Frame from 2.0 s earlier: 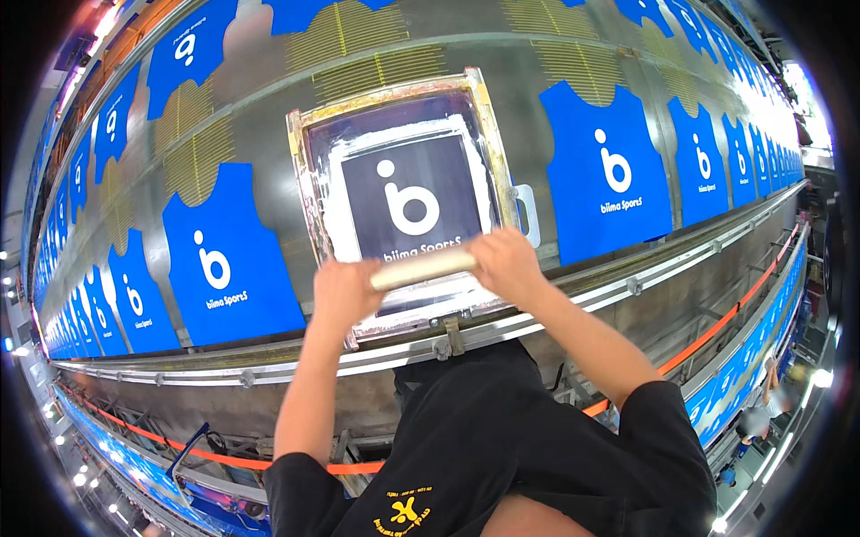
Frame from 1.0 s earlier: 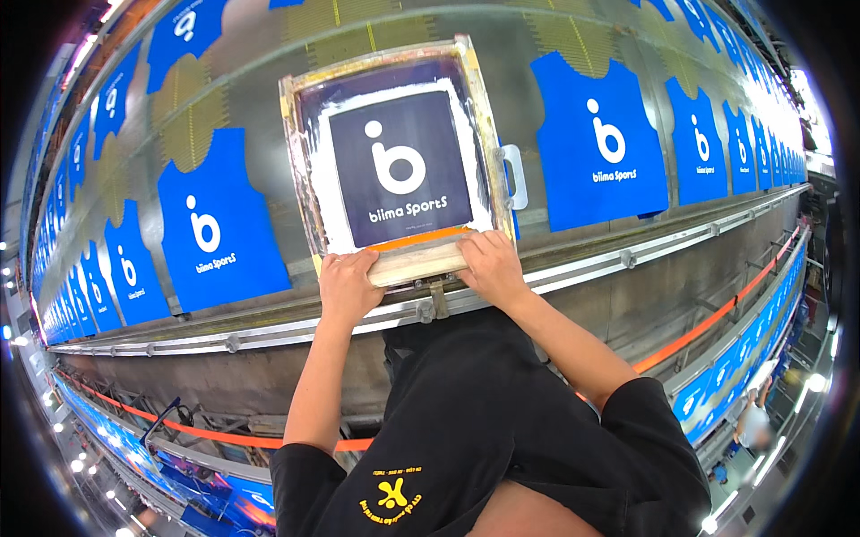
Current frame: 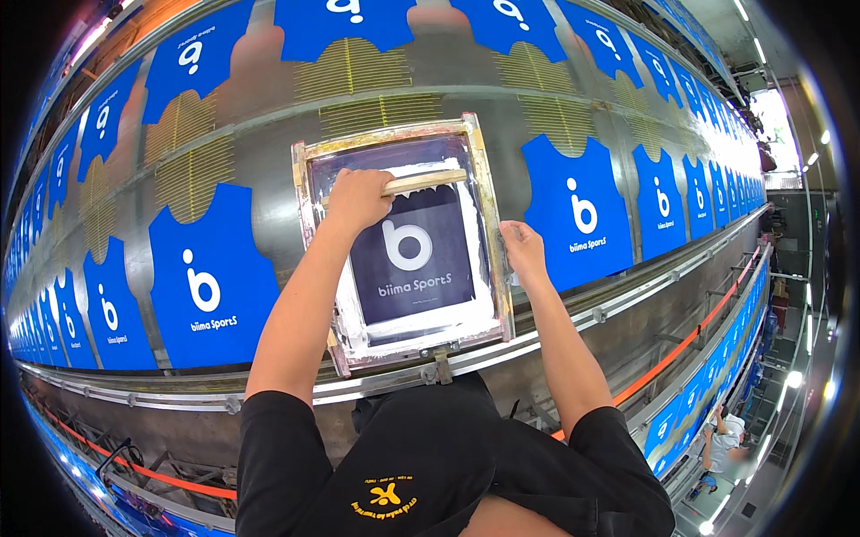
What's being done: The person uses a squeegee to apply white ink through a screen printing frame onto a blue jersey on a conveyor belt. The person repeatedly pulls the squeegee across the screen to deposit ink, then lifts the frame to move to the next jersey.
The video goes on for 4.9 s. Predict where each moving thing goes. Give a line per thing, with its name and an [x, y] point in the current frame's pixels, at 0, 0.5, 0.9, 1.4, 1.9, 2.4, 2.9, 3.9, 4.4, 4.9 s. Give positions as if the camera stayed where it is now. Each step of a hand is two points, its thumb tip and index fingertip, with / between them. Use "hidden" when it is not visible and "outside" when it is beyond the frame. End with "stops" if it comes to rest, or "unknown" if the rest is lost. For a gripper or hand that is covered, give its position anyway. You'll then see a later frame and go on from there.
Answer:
wooden squeegee with orange blade: [407, 184] [421, 332] [333, 351] [149, 318] [161, 317] [208, 324] [205, 238] [209, 285] [214, 346] [203, 233]
screen printing frame: [407, 244] [404, 242] [310, 257] [235, 280] [227, 281] [226, 283] [228, 285] [217, 287] stops
left hand: [388, 200]/[391, 191] [406, 347]/[418, 325] [322, 369]/[321, 347] [157, 334]/[158, 337] [169, 326]/[167, 334] [207, 339]/[203, 334] [192, 255]/[196, 243] [194, 301]/[187, 290] [200, 354]/[191, 345] [189, 250]/[183, 241]
right hand: [501, 224]/[502, 225] [504, 211]/[503, 213] [417, 224]/[421, 220] [297, 265]/[310, 260] [281, 268]/[299, 258] [280, 271]/[299, 260] [288, 275]/[306, 267] [235, 289]/[234, 279] [242, 348]/[238, 342] [222, 237]/[231, 226]

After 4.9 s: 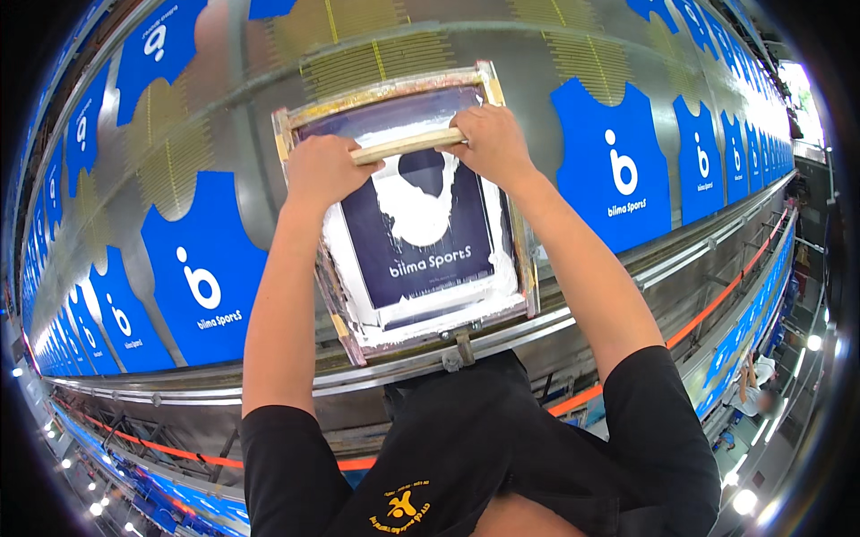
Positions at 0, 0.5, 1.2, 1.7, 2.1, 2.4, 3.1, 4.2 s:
wooden squeegee with orange blade: [406, 145] [436, 298] [427, 199] [422, 208] [434, 317] [309, 341] [202, 271] [237, 348]
screen printing frame: [408, 217] [408, 217] [414, 210] [417, 209] [408, 213] [280, 245] [232, 273] [218, 282]
left hand: [379, 169]/[357, 159] [404, 317]/[393, 299] [401, 217]/[410, 204] [406, 231]/[411, 207] [410, 336]/[422, 312] [295, 359]/[298, 335] [192, 292]/[192, 270] [225, 359]/[216, 338]
right hand: [441, 150]/[461, 137] [474, 303]/[478, 286] [526, 184]/[528, 183] [534, 180]/[533, 178] [537, 180]/[537, 172] [380, 221]/[389, 208] [292, 257]/[303, 248] [271, 352]/[259, 341]

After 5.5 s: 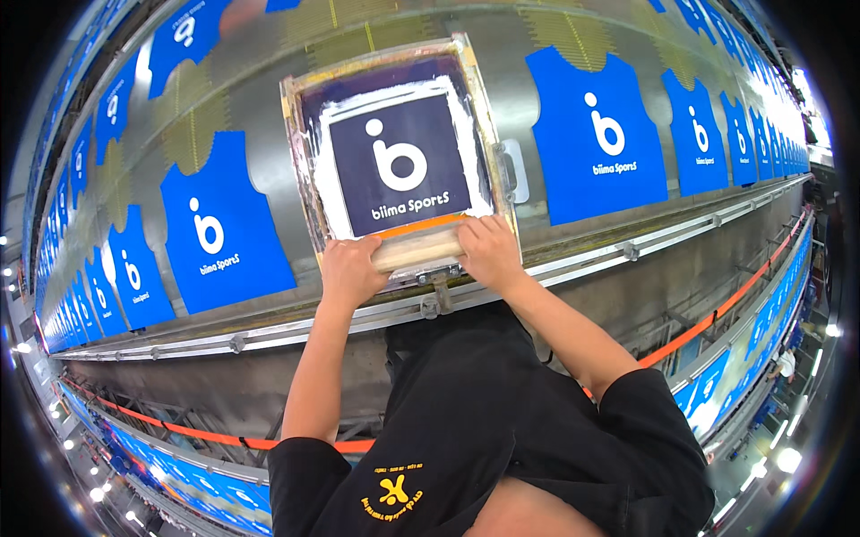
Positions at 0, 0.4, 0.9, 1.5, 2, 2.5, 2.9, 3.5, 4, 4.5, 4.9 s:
wooden squeegee with orange blade: [417, 246] [423, 239] [399, 98] [418, 255] [259, 290] [210, 219] [209, 177] [221, 228] [223, 278] [210, 181] [235, 289]
screen printing frame: [400, 168] [402, 164] [407, 171] [396, 166] [243, 214] [225, 228] stops
left hand: [395, 264]/[379, 240] [399, 255]/[404, 240] [376, 119]/[379, 107] [393, 276]/[402, 249] [249, 307]/[249, 284] [196, 238]/[200, 223] [192, 198]/[193, 188] [206, 248]/[203, 233] [209, 292]/[205, 276] [196, 201]/[194, 192] [221, 301]/[215, 283]
right hand: [451, 252]/[458, 233] [512, 152]/[525, 149] [512, 142]/[512, 147] [512, 123]/[518, 120] [322, 184]/[333, 179] [287, 203]/[300, 198] [263, 192]/[283, 174] [246, 230]/[245, 217] [248, 277]/[245, 266] [225, 181]/[233, 168] [262, 292]/[257, 278]

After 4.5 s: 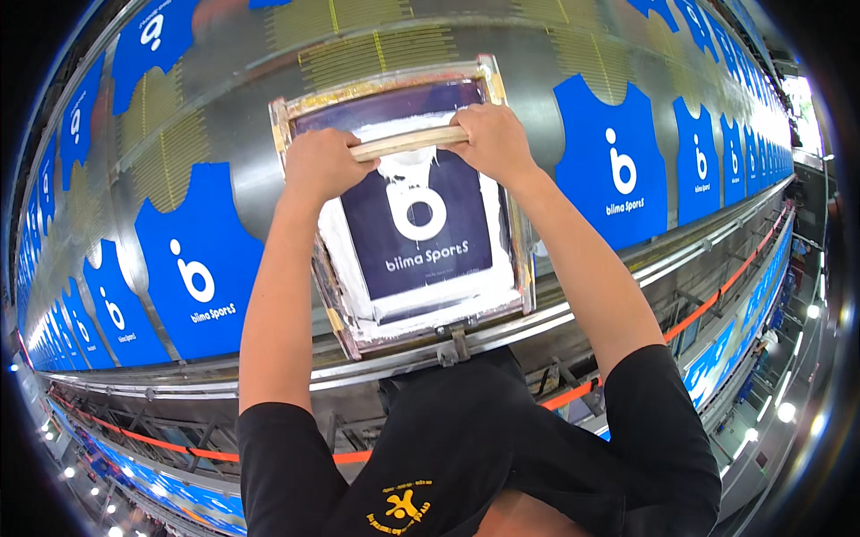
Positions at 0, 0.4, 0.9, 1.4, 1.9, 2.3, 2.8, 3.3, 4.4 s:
wooden squeegee with orange blade: [407, 142] [434, 289] [442, 296] [419, 128] [443, 310] [358, 328] [225, 352] [189, 232] [228, 351]
screen printing frame: [406, 209] [406, 209] [411, 200] [418, 205] [421, 211] [323, 232] [202, 272] [213, 272] [200, 284]
left hand: [375, 167]/[358, 153] [405, 307]/[391, 284] [420, 305]/[429, 291] [392, 151]/[394, 136] [420, 325]/[433, 304] [334, 348]/[341, 324] [211, 366]/[213, 348] [177, 252]/[178, 237] [215, 361]/[206, 345]
right hand: [442, 146]/[458, 133] [475, 289]/[480, 273] [538, 204]/[546, 193] [533, 182]/[530, 181] [542, 169]/[540, 165] [453, 191]/[457, 183] [262, 257]/[276, 249] [278, 255]/[291, 245] [257, 356]/[247, 347]

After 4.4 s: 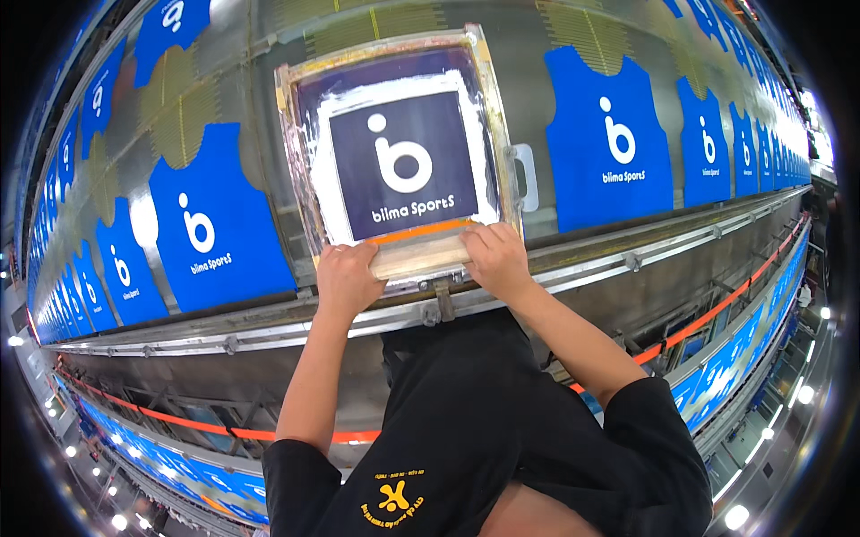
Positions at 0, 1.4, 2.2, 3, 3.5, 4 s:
wooden squeegee with orange blade: [421, 251] [435, 241] [409, 90] [342, 268] [227, 295] [202, 163]
screen printing frame: [402, 164] [402, 164] [414, 160] [322, 178] [223, 215] [225, 218]
left hand: [387, 270]/[378, 249] [403, 267]/[401, 236] [385, 108]/[386, 97] [321, 286]/[325, 258] [214, 306]/[213, 289] [188, 185]/[193, 169]
right hand: [464, 256]/[464, 239] [487, 217]/[503, 192] [527, 136]/[526, 141] [438, 131]/[445, 127] [286, 191]/[300, 183] [287, 196]/[302, 190]

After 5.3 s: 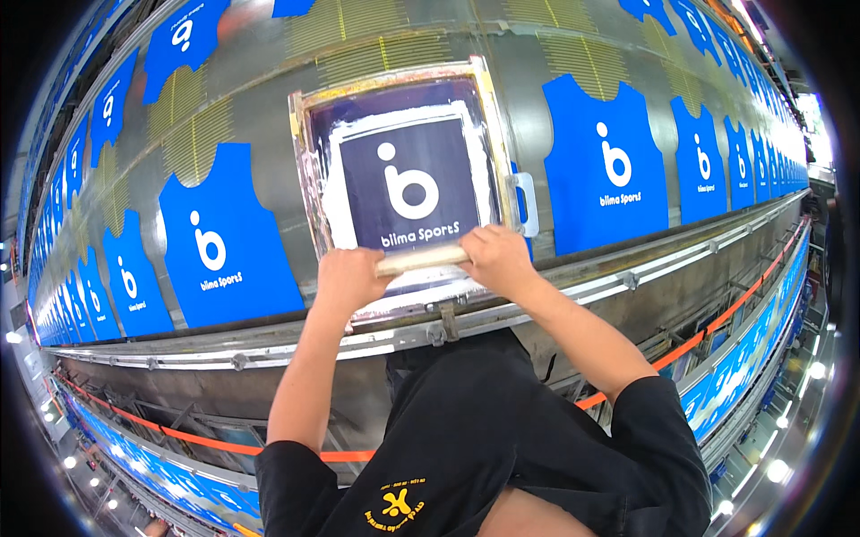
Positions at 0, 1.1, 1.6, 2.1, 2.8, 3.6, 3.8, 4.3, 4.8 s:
wooden squeegee with orange blade: [422, 260] [429, 276] [428, 230] [414, 138] [366, 294] [216, 242] [209, 193] [205, 192] [232, 301]
screen printing frame: [408, 195] [408, 195] [410, 189] [419, 193] [348, 204] [238, 242] [240, 242] [218, 247] [218, 247]
left hand: [395, 273]/[380, 252] [401, 295]/[390, 274] [404, 245]/[409, 235] [393, 158]/[396, 140] [349, 312]/[354, 285] [202, 258]/[206, 244] [197, 212]/[201, 199] [194, 210]/[186, 206] [217, 314]/[209, 301]
right hand: [462, 258]/[469, 246] [460, 288]/[468, 267] [528, 173]/[536, 169] [523, 166]/[521, 171] [460, 160]/[466, 158] [293, 224]/[307, 220] [294, 228]/[309, 223] [216, 198]/[230, 179] [257, 308]/[251, 294]

